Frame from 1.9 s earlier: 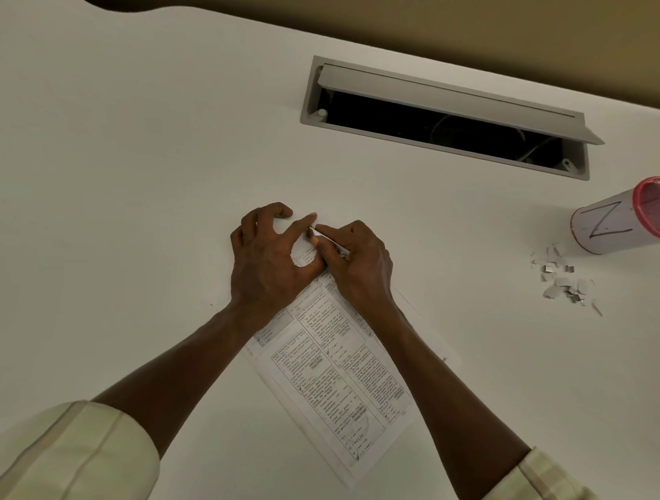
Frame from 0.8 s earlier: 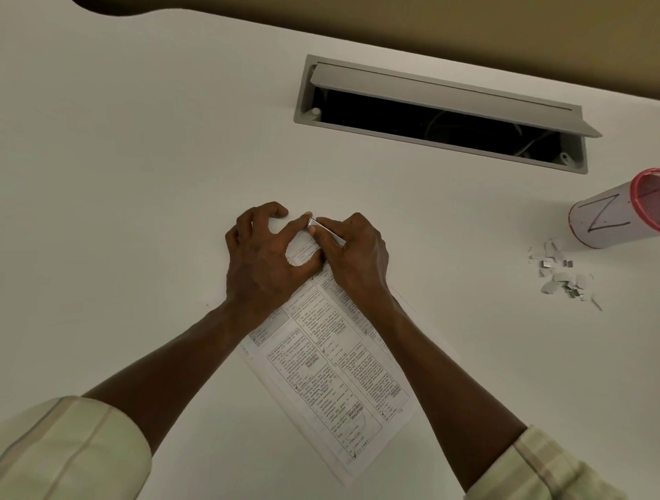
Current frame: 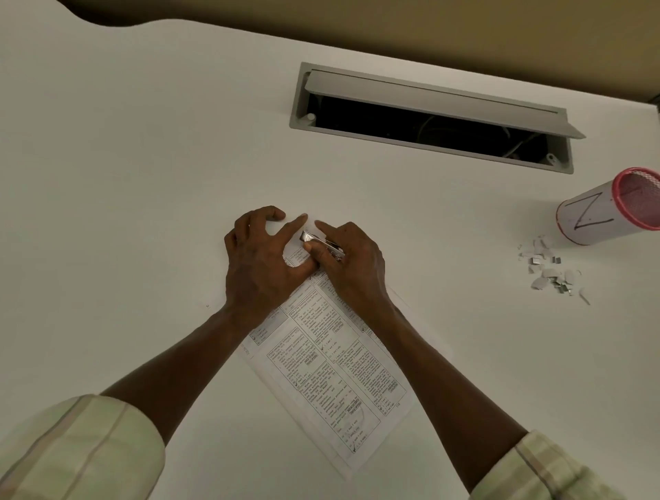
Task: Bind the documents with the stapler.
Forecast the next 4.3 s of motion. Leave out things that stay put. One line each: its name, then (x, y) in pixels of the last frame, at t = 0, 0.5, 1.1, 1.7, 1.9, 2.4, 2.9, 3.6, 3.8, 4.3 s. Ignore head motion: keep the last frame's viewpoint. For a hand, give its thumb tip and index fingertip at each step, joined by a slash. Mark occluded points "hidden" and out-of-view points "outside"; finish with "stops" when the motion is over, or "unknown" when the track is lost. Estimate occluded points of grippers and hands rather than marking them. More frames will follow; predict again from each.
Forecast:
stack of printed documents: (325, 356) (324, 353) (326, 352) (322, 338) (324, 339) (329, 343) (289, 338) (224, 336) (227, 340) (220, 334)
silver and pink stapler: (323, 244) (334, 258) (337, 257) (352, 246) (360, 234) (363, 225) (355, 258) (363, 298) (362, 308) (355, 313)
left hand: (315, 248)/(296, 215) (307, 242)/(296, 221) (305, 240)/(297, 219) (307, 238)/(293, 214) (297, 236)/(293, 213) (318, 229)/(319, 221) (352, 227)/(355, 255) (341, 298)/(331, 276) (334, 297)/(329, 275) (330, 290)/(326, 284)
right hand: (312, 240)/(318, 221) (326, 255)/(338, 237) (327, 254)/(338, 241) (344, 242)/(350, 237) (335, 239)/(351, 230) (347, 238)/(360, 248) (342, 269)/(341, 256) (352, 300)/(359, 293) (353, 311)/(355, 300) (350, 318)/(349, 307)

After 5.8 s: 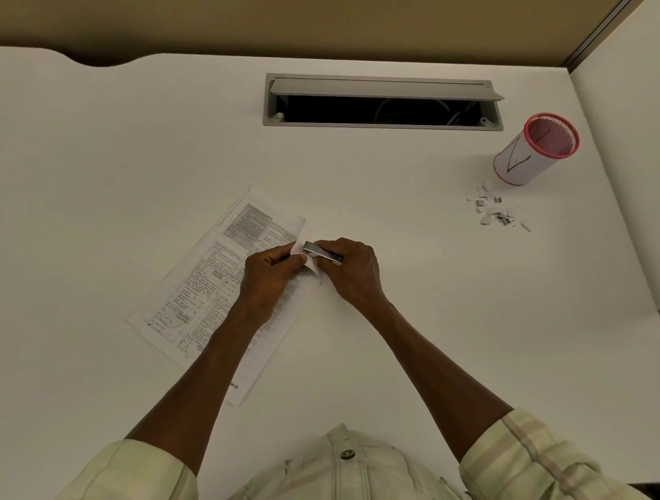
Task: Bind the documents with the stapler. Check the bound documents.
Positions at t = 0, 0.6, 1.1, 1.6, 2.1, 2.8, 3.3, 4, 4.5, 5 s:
stack of printed documents: (222, 292) (220, 291) (225, 292) (225, 293) (236, 294) (227, 305) (223, 300) (228, 329) (195, 306) (235, 262)
silver and pink stapler: (323, 253) (322, 254) (320, 254) (322, 248) (329, 246) (354, 251) (382, 201) (385, 174) (391, 193) (391, 193)
left hand: (303, 257)/(304, 245) (302, 252)/(308, 250) (307, 252)/(308, 252) (316, 246)/(311, 258) (324, 243)/(318, 258) (313, 250)/(311, 246) (298, 241)/(297, 232) (252, 221)/(251, 213) (96, 174)/(124, 143) (45, 102)/(49, 89)
right hand: (320, 257)/(312, 243) (314, 259)/(307, 251) (316, 250)/(316, 273) (326, 255)/(320, 266) (334, 259)/(331, 258) (355, 248)/(354, 258) (383, 212)/(386, 200) (361, 195)/(378, 179) (271, 260)/(287, 198) (305, 257)/(320, 223)

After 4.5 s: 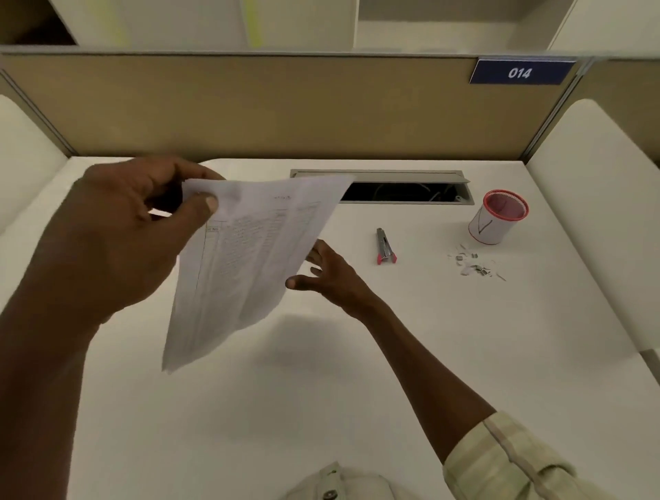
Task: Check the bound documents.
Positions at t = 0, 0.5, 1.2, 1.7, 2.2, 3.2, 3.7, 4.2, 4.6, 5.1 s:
stack of printed documents: (242, 263) (260, 274) (314, 281) (318, 268) (323, 263) (227, 231) (235, 275) (241, 278) (238, 281) (227, 292)
left hand: (216, 191)/(224, 183) (173, 175)/(173, 170) (246, 231)/(231, 235) (266, 233)/(266, 239) (259, 226)/(255, 235) (185, 244)/(169, 232) (192, 270)/(180, 257) (193, 273)/(189, 265) (152, 238)/(162, 234) (145, 213)/(145, 219)
right hand: (284, 282)/(298, 242) (308, 272)/(319, 252) (355, 283)/(360, 273) (362, 281)/(366, 273) (360, 278)/(370, 265) (280, 250)/(288, 229) (275, 281)/(282, 261) (279, 283)/(288, 265) (280, 288)/(286, 268) (271, 291)/(276, 269)

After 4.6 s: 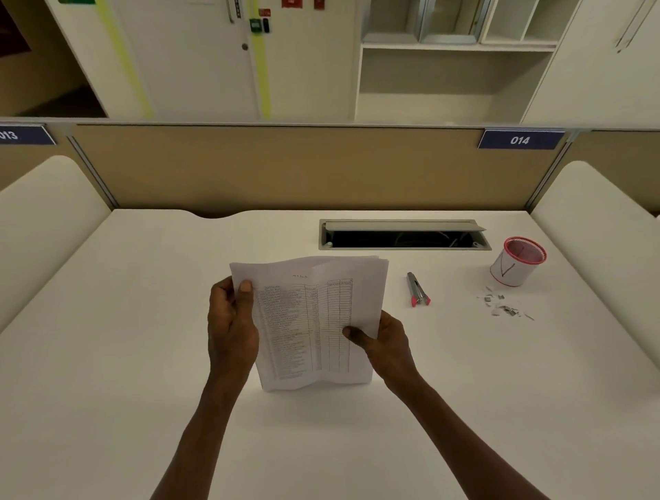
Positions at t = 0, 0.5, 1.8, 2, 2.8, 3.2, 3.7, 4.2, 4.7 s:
stack of printed documents: (311, 322) (301, 333) (288, 372) (289, 376) (294, 381) (296, 380) (293, 388) (287, 385) (280, 383)
silver and pink stapler: (418, 290) (418, 290) (393, 275) (355, 264) (307, 273) (309, 273) (308, 278) (360, 274) (408, 292)
left hand: (245, 283)/(247, 279) (237, 261)/(229, 266) (270, 293)/(265, 295) (277, 295)/(273, 295) (289, 295)/(284, 289) (294, 297)/(291, 289) (288, 302)/(287, 292) (275, 301)/(272, 293) (268, 300)/(265, 294)
right hand: (346, 328)/(350, 309) (338, 331)/(340, 311) (389, 281)/(390, 284) (350, 275)/(350, 268) (302, 284)/(305, 270) (304, 284)/(304, 274) (304, 289)/(303, 280) (354, 278)/(358, 278) (408, 303)/(417, 298)

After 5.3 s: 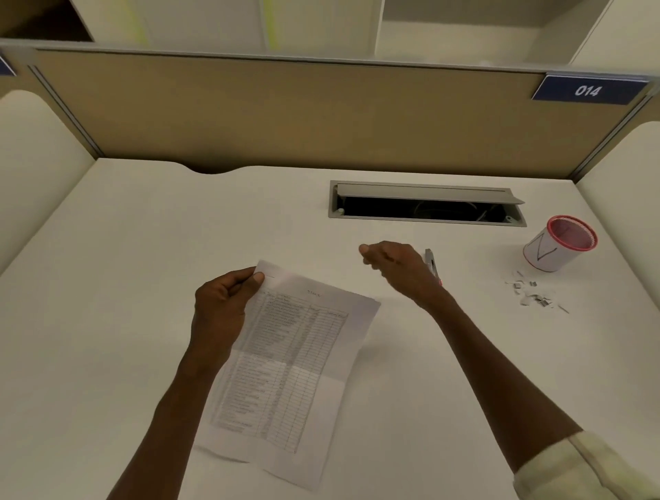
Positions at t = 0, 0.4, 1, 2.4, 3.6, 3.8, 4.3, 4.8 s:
stack of printed documents: (287, 369) (287, 353) (306, 252) (286, 293) (267, 213) (264, 247) (276, 238) (279, 216)
left hand: (261, 276)/(260, 266) (247, 258)/(245, 236) (279, 245)/(265, 216) (203, 249)/(211, 248) (253, 196)/(256, 203) (232, 249)/(204, 260) (239, 252)/(229, 245) (247, 229)/(235, 219)
right hand: (362, 249)/(368, 269) (345, 272)/(340, 263) (303, 254)/(328, 235) (388, 209)/(363, 217) (297, 266)/(292, 262) (316, 262)/(312, 253) (314, 256)/(322, 240) (316, 233)/(321, 228)

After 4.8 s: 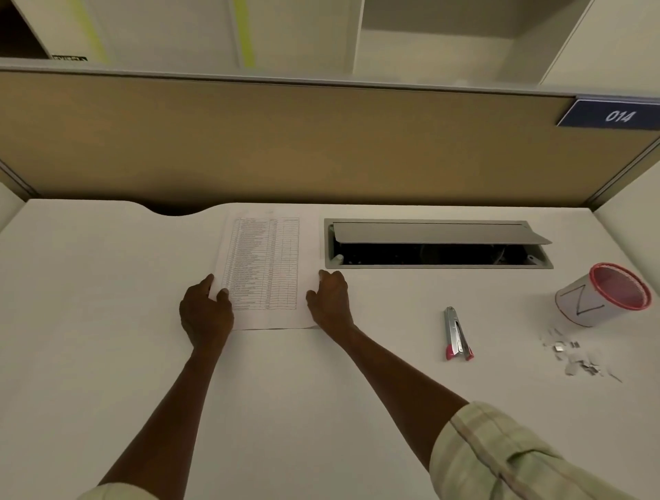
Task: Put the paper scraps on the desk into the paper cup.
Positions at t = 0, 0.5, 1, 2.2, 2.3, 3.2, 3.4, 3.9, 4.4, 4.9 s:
small paper scraps: (577, 359) (577, 359) (577, 359) (575, 357) (576, 356) (578, 371) (580, 377) (580, 368) (649, 297) hidden
left hand: (226, 292)/(210, 279) (227, 320)/(191, 316) (409, 444)/(386, 400) (558, 376)/(553, 369) (551, 369)/(548, 366) (633, 296)/(633, 292) (622, 282)/(618, 273) (558, 315)/(556, 304) (572, 363)/(550, 339) (573, 372)/(549, 339)
right hand: (313, 291)/(319, 283) (318, 309)/(330, 296) (450, 493)/(435, 469) (590, 373)/(590, 347) (590, 368)/(587, 349) (593, 375)/(590, 372) (594, 379)/(591, 378) (597, 376)/(594, 374) outside/(658, 300) (630, 279)/(633, 277)

